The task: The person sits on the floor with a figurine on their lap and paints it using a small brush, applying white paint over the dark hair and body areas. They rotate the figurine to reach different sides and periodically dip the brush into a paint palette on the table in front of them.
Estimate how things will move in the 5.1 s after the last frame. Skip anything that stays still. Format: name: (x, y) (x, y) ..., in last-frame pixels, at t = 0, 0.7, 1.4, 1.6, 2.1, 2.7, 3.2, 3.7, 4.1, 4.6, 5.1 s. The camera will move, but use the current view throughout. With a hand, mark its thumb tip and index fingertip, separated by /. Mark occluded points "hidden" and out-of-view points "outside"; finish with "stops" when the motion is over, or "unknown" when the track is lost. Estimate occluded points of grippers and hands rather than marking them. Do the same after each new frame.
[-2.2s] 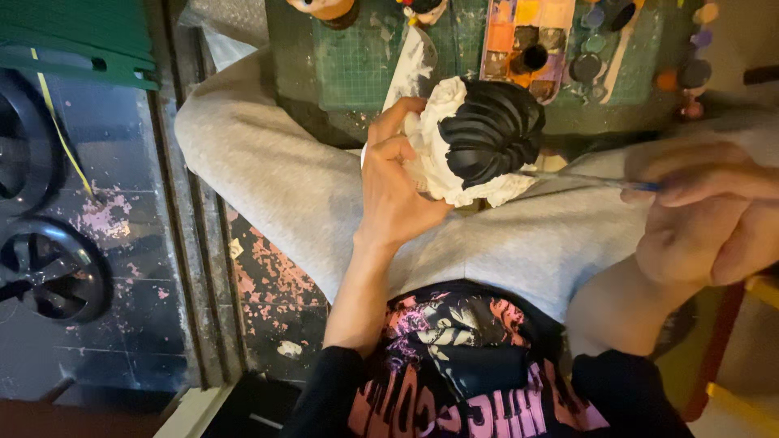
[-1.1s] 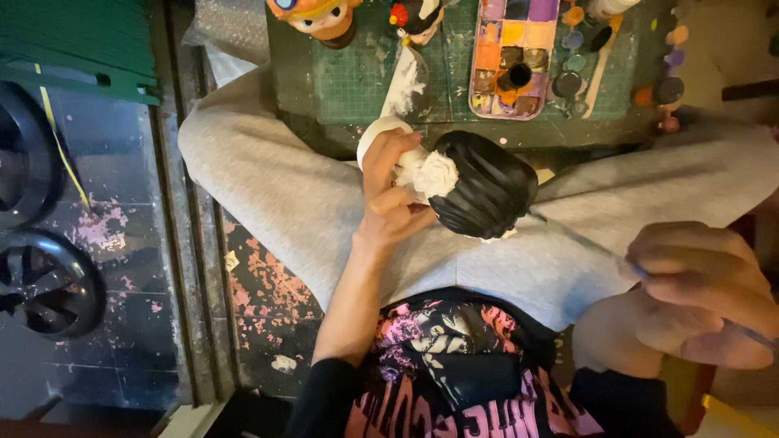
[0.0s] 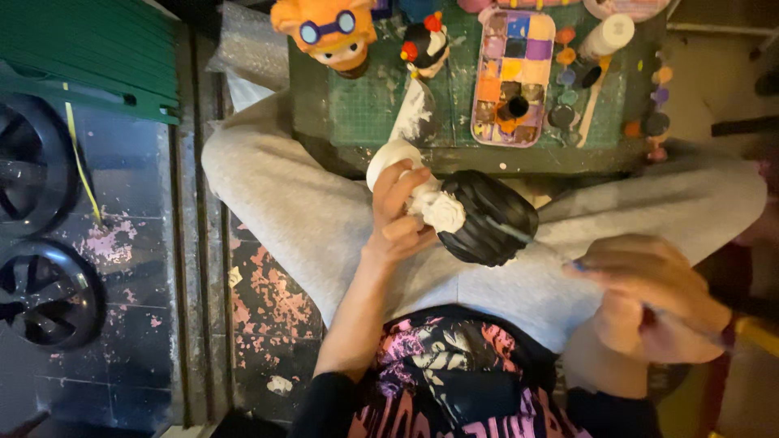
white figurine with black hair: (458, 209) (465, 206) (471, 199) (474, 196) (479, 200) (472, 208) stops
thin blue paintbrush: (584, 269) (560, 295) (547, 288) (551, 288) (562, 273) (578, 272) (583, 281) (573, 292) (578, 288) (582, 287) (575, 288)
left hand: (456, 201)/(413, 215) (452, 217)/(422, 212) (449, 223)/(433, 204) (451, 230)/(440, 203) (446, 230)/(448, 212) (448, 222)/(443, 214) (455, 222)/(446, 211) (453, 224)/(450, 209) (454, 223)/(445, 209) (451, 224)/(445, 210) (448, 228)/(442, 215)
right hand: (604, 283)/(598, 269) (572, 305)/(575, 293) (563, 296)/(554, 281) (567, 283)/(560, 269) (575, 268)/(568, 264) (591, 269)/(578, 264) (594, 278)/(581, 269) (583, 288)/(583, 278) (592, 294)/(585, 281) (588, 282)/(584, 272) (589, 297)/(580, 277)

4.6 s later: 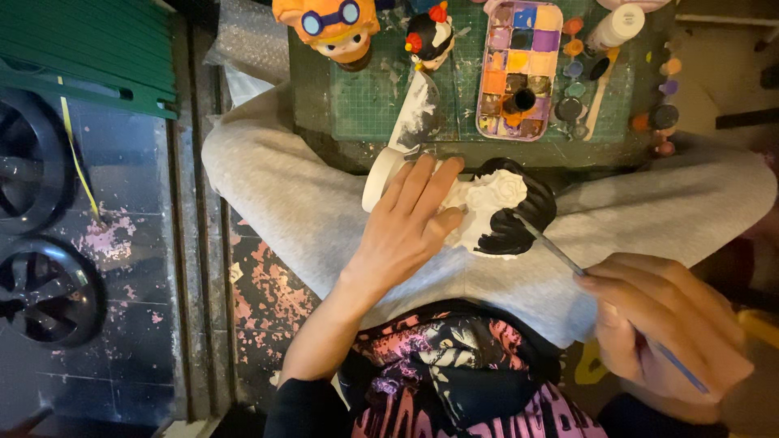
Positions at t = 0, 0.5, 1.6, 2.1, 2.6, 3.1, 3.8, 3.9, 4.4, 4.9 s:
white figurine with black hair: (473, 204) (472, 206) (470, 206) (471, 206) (471, 206) (468, 209) (467, 217) (466, 219) (471, 231) (476, 254)
thin blue paintbrush: (592, 282) (584, 283) (584, 288) (549, 293) (553, 293) (571, 290) (585, 277) (580, 285) (617, 259) (615, 234)
left hand: (455, 219)/(450, 205) (452, 223)/(447, 209) (448, 224)/(444, 211) (449, 225)/(448, 208) (450, 222)/(449, 207) (445, 225)/(440, 212) (428, 231)/(435, 219) (427, 238)/(433, 222) (432, 249)/(420, 233) (450, 264)/(434, 241)
right hand: (598, 277)/(594, 267) (598, 292)/(589, 272) (589, 287)/(589, 276) (562, 298)/(562, 276) (565, 323)/(559, 286) (570, 303)/(560, 273) (608, 299)/(594, 279) (600, 303)/(592, 281) (625, 271)/(621, 253) (628, 240)/(613, 239)

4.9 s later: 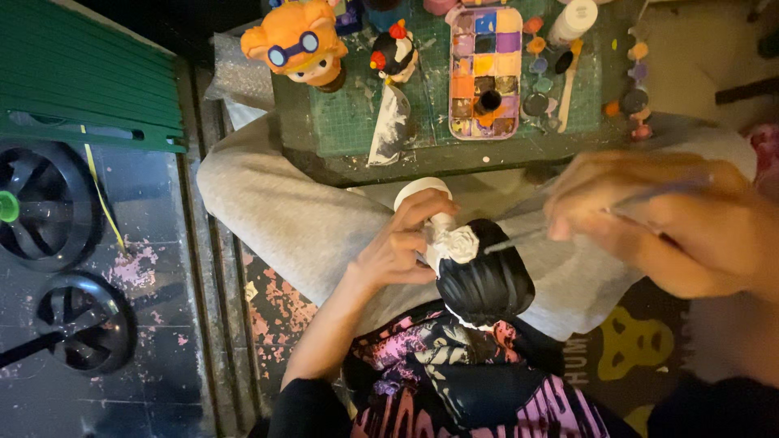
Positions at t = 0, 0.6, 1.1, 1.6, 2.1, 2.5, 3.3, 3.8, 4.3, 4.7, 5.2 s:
thin blue paintbrush: (575, 220) (560, 215) (560, 231) (566, 214) (582, 221) (570, 217) (582, 251) (575, 243) (575, 243) (571, 254) (567, 249)
left hand: (444, 265)/(425, 244) (447, 271)/(425, 248) (436, 268)/(421, 246) (437, 267)/(424, 246) (437, 263)/(422, 242) (440, 266)/(438, 239) (438, 265)/(434, 243) (438, 267)/(439, 240) (427, 272)/(417, 247) stops
right hand: (587, 224)/(574, 226) (561, 232)/(576, 228) (567, 241)/(577, 237) (568, 237)/(609, 236) (556, 235)/(598, 235) (568, 236)/(569, 225) (571, 242)/(574, 237) (556, 249)/(561, 232) (556, 266)/(561, 249) (561, 260)/(566, 242) (560, 260)/(567, 241)

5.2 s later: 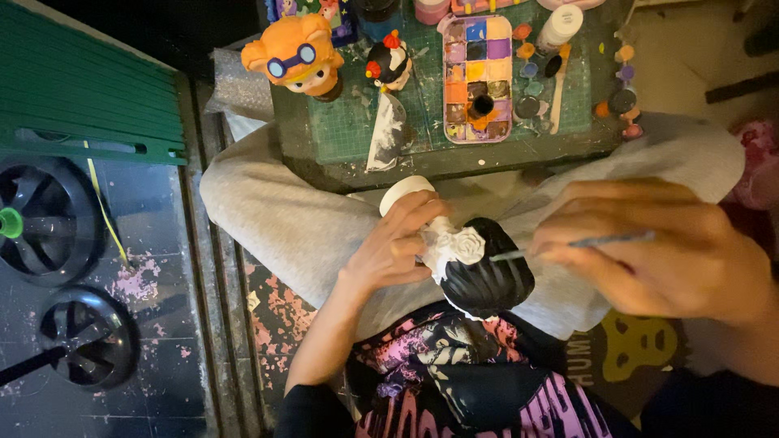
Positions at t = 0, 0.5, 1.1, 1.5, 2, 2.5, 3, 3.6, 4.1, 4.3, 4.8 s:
white figurine with black hair: (465, 251) (464, 245) (464, 252) (464, 260) (456, 264) (442, 252) (455, 201) (457, 181) (453, 182) (455, 181) (491, 185)
thin blue paintbrush: (562, 246) (569, 251) (573, 243) (667, 252) (649, 269) (612, 340) (616, 213) (564, 199) (537, 186) (534, 190) (588, 185)
left hand: (428, 276)/(415, 247) (430, 273)/(413, 245) (436, 267)/(418, 245) (451, 263)/(429, 245) (427, 266)/(407, 269) (418, 258)/(405, 260) (455, 217)/(435, 181) (482, 219)/(417, 198) (477, 216)/(420, 198) (482, 214)/(426, 194) (479, 231)/(473, 172)
right hand: (556, 256)/(562, 238) (554, 251)/(553, 231) (569, 246)/(571, 240) (718, 227)/(679, 232) (735, 271)/(702, 273) (626, 350)/(617, 337) (648, 234)/(624, 221) (481, 219)/(528, 211) (462, 202)/(499, 197) (460, 201)/(500, 199) (488, 208)/(543, 201)

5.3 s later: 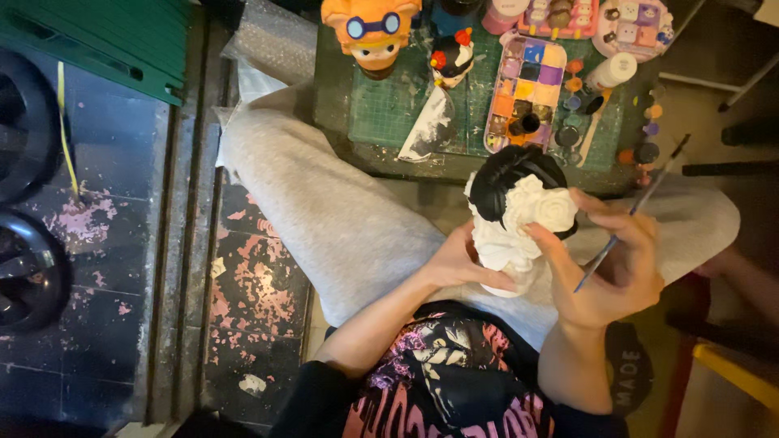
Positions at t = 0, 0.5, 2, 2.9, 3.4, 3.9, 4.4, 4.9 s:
white figurine with black hair: (516, 217) (488, 207) (450, 190) (440, 190) (446, 193) (442, 187) (435, 187) (459, 191)
thin blue paintbrush: (631, 214) (661, 251) (584, 236) (607, 147) (561, 131) (557, 131) (634, 162) (590, 207)
left hand: (507, 283)/(514, 221) (489, 267)/(483, 216) (468, 241)/(441, 191) (459, 244)/(430, 201) (454, 247)/(446, 205) (461, 239)/(433, 199) (455, 242)/(423, 199) (459, 253)/(418, 205)
right hand: (528, 223)/(592, 219) (649, 263)/(659, 241) (610, 245)/(594, 234) (606, 139)/(597, 140) (557, 119)/(558, 124) (554, 117)/(554, 119) (679, 159)/(644, 170) (667, 239)/(642, 247)

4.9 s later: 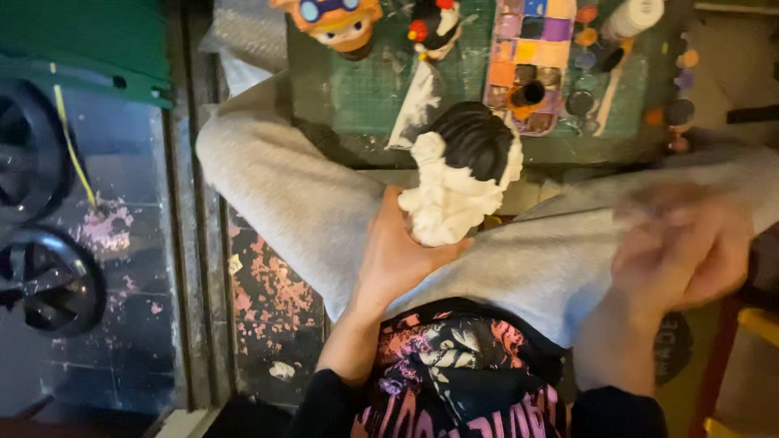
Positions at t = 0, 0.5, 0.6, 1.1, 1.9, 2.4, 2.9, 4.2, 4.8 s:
white figurine with black hair: (460, 174) (480, 173) (480, 175) (478, 175) (481, 174) (481, 175) (481, 175) (483, 179) (498, 189)
thin blue paintbrush: (611, 181) (550, 249) (551, 251) (547, 245) (547, 252) (541, 249) (549, 251) (607, 268) (620, 264)
left hand: (464, 243)/(418, 193) (494, 242)/(438, 203) (494, 244)/(439, 202) (493, 244)/(437, 204) (494, 245)/(433, 200) (492, 244)/(432, 200) (491, 247)/(433, 201) (475, 246)/(426, 189) (432, 227)/(443, 179)
right hand: (705, 214)/(674, 223) (562, 262)/(562, 248) (559, 263)/(559, 249) (553, 256)/(553, 240) (551, 264)/(553, 251) (547, 256)/(547, 244) (554, 253)/(554, 245) (604, 271)/(603, 260) (633, 268)/(628, 263)

